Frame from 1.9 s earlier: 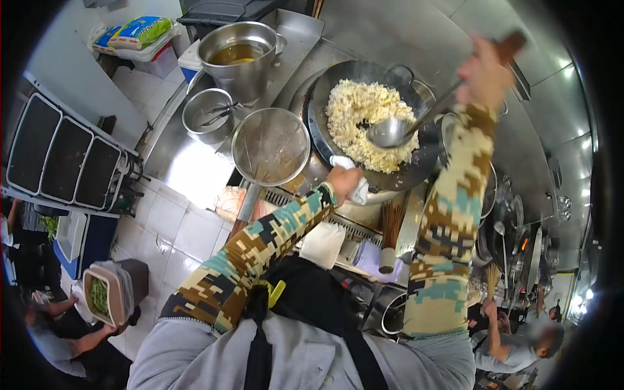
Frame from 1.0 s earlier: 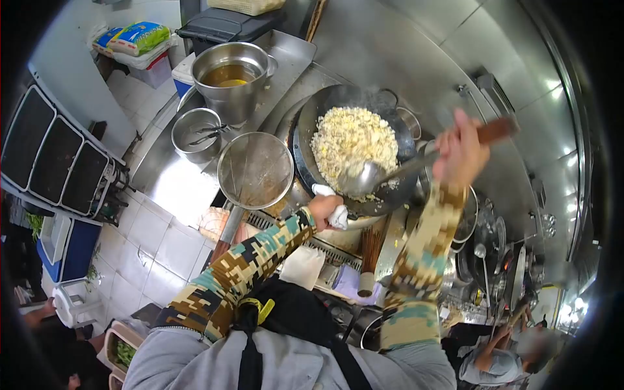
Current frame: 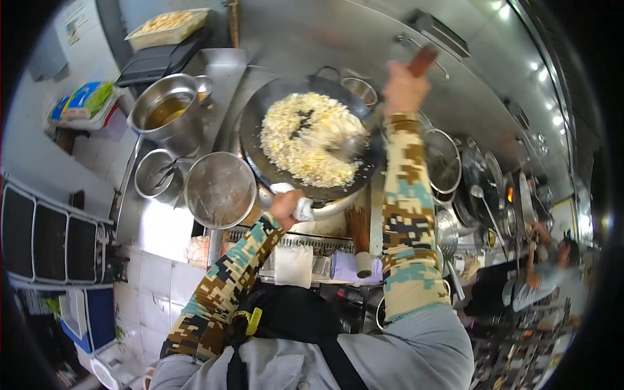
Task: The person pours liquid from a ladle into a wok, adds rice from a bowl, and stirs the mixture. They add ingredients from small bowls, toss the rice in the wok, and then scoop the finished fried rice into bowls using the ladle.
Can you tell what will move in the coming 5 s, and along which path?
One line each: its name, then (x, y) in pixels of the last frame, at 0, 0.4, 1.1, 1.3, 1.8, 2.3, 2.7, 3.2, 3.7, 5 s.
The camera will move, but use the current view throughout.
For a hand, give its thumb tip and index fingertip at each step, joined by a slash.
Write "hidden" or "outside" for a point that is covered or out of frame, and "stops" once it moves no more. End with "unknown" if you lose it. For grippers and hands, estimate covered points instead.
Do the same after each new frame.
black wok: (310, 138) (308, 136) (309, 137) (311, 137) (298, 166) (301, 169) (306, 170) (306, 170) (301, 145) (308, 137)
steel ladle with wooden handle: (375, 117) (365, 120) (353, 96) (391, 100) (341, 154) (336, 136) (346, 130) (359, 133) (333, 118) (353, 112)
white cloth: (296, 203) (296, 203) (295, 202) (295, 202) (299, 218) (286, 241) (285, 245) (289, 250) (295, 204) (297, 204)
left hand: (302, 193)/(305, 194) (301, 194)/(305, 193) (301, 192)/(304, 195) (300, 191)/(304, 192) (303, 226)/(305, 224) (300, 237)/(302, 243) (298, 245)/(301, 248) (295, 236)/(299, 232) (301, 191)/(303, 203) (301, 197)/(305, 197)
right hand: (393, 63)/(399, 68) (380, 62)/(382, 72) (381, 57)/(383, 65) (421, 55)/(421, 62) (400, 61)/(400, 75) (367, 53)/(372, 61) (384, 51)/(385, 60) (384, 55)/(385, 66) (330, 44)/(337, 51) (361, 61)/(364, 68)

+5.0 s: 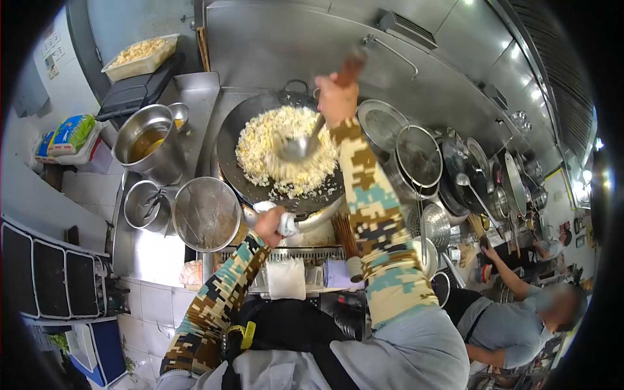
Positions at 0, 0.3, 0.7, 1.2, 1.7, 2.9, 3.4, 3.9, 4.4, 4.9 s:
black wok: (283, 153) (283, 154) (285, 159) (278, 191) (280, 183) (287, 152) (281, 153) (283, 153) (286, 151) (281, 154)
steel ladle with wooden handle: (320, 124) (315, 115) (327, 138) (361, 125) (335, 157) (317, 112) (314, 161) (313, 119) (323, 122) (306, 128)
white cloth: (281, 219) (281, 219) (275, 226) (273, 280) (279, 242) (278, 217) stops
left hand: (284, 212)/(288, 212) (283, 210)/(290, 210) (282, 221)/(290, 219) (279, 270)/(283, 274) (285, 243)/(290, 243) (280, 204)/(284, 214) (282, 208)/(286, 208) (280, 205)/(283, 209) (282, 209)/(287, 208) (281, 210)/(286, 211)
right hand: (322, 72)/(325, 79) (323, 68)/(329, 72) (355, 67)/(355, 75) (391, 30)/(392, 43) (322, 70)/(331, 83) (304, 70)/(310, 78) (311, 109)/(320, 123) (287, 54)/(296, 60) (330, 76)/(335, 84) (317, 82)/(321, 86)

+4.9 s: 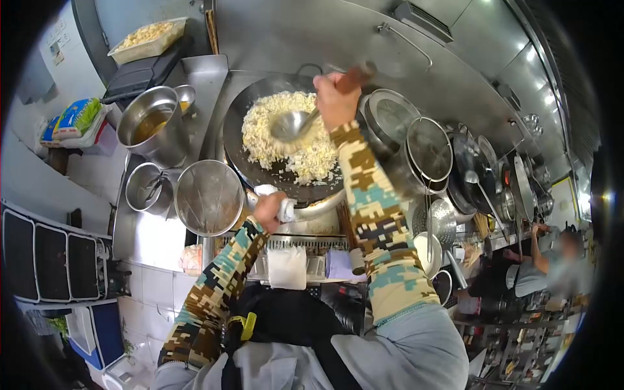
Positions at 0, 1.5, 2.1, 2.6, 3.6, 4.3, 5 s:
black wok: (288, 138) (291, 162) (297, 139) stops
steel ladle with wooden handle: (314, 113) (316, 142) (328, 220) stops
white cloth: (281, 204) (271, 240) (279, 202) (291, 290) (355, 360) (265, 312) (341, 317)
plastic squeeze bottle: hidden hidden (420, 346) (420, 346) (471, 354) (368, 187) (444, 346)
left hand: (285, 197)/(290, 198) (287, 242)/(287, 239) (285, 192)/(290, 192) (293, 276)/(310, 274) (355, 366)/(359, 359) (260, 322)/(278, 304) (337, 321)/(349, 312)
right hand: (327, 64)/(331, 69) (305, 83)/(310, 99) (325, 302)/(330, 292) (329, 290)/(329, 287) (464, 360)/(491, 357) (366, 212)/(378, 173) (435, 348)/(454, 354)

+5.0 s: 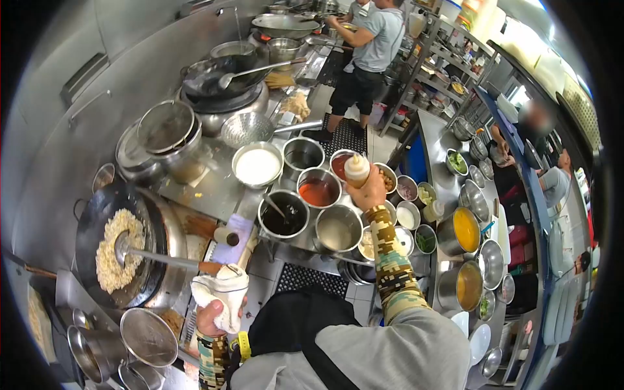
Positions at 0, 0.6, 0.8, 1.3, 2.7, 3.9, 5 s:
white cloth: (222, 294) (345, 249) (379, 272) (418, 326) (436, 361) (429, 369) (421, 369)
plastic squeeze bottle: (357, 171) (357, 194) stops
left hand: (217, 303)/(229, 282) (341, 251)/(347, 244) (380, 275)/(383, 268) (418, 330)/(420, 320) (440, 365)/(437, 351) (433, 374)/(431, 360) (425, 373)/(422, 359)
right hand: (347, 184)/(368, 162) (405, 237)/(419, 224) (409, 306)/(415, 301) (459, 356)/(461, 355) (467, 359)/(470, 357) (461, 361)/(473, 354) (483, 315)/(486, 312)

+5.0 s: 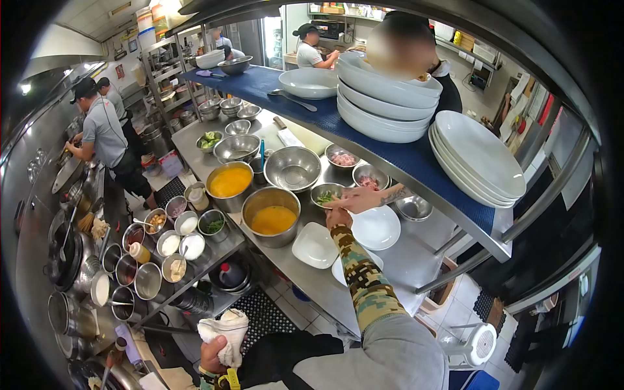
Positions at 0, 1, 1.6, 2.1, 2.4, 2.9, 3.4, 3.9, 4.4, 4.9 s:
steel ladle with wooden handle: (105, 372) (105, 372) (105, 372) (105, 372) (105, 372) (102, 379) (100, 385) (87, 382) (95, 383) (84, 379)
white cloth: (225, 334) (175, 380) outside (137, 383) (142, 302) (158, 291) outside outside outside outside
small steel bowl for chopped greens: (329, 196) (123, 346) hidden (64, 322) (254, 187) hidden hidden hidden hidden hidden
left hand: (221, 338)/(230, 324) (173, 379)/(179, 374) outside (137, 388)/(139, 378) (137, 311)/(150, 298) (158, 297)/(166, 292) outside outside outside outside
right hand: (328, 209)/(331, 203) (158, 351)/(145, 342) unknown

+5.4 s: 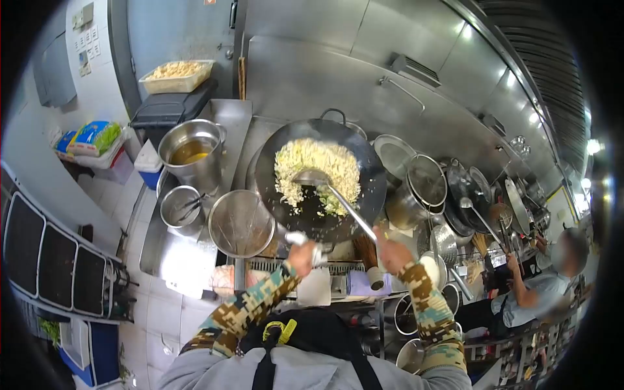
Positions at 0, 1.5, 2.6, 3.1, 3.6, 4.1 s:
black wok: (321, 180) (317, 175) (319, 204) (320, 191) (323, 198) (319, 178)
steel ladle with wooden handle: (349, 208) (375, 155) (384, 166) (347, 162) (362, 148) (341, 152)
white cloth: (306, 247) (308, 222) (321, 257) (316, 247) (303, 266) (310, 224)
left hand: (314, 247)/(317, 247) (315, 237)/(312, 222) (323, 255)/(327, 256) (322, 240)/(324, 242) (315, 258)/(319, 256) (315, 213)/(318, 216)
right hand: (383, 253)/(379, 232) (399, 108)/(397, 109) (409, 87)/(407, 78) (372, 100)/(374, 100) (381, 95)/(381, 96) (353, 90)/(352, 92)

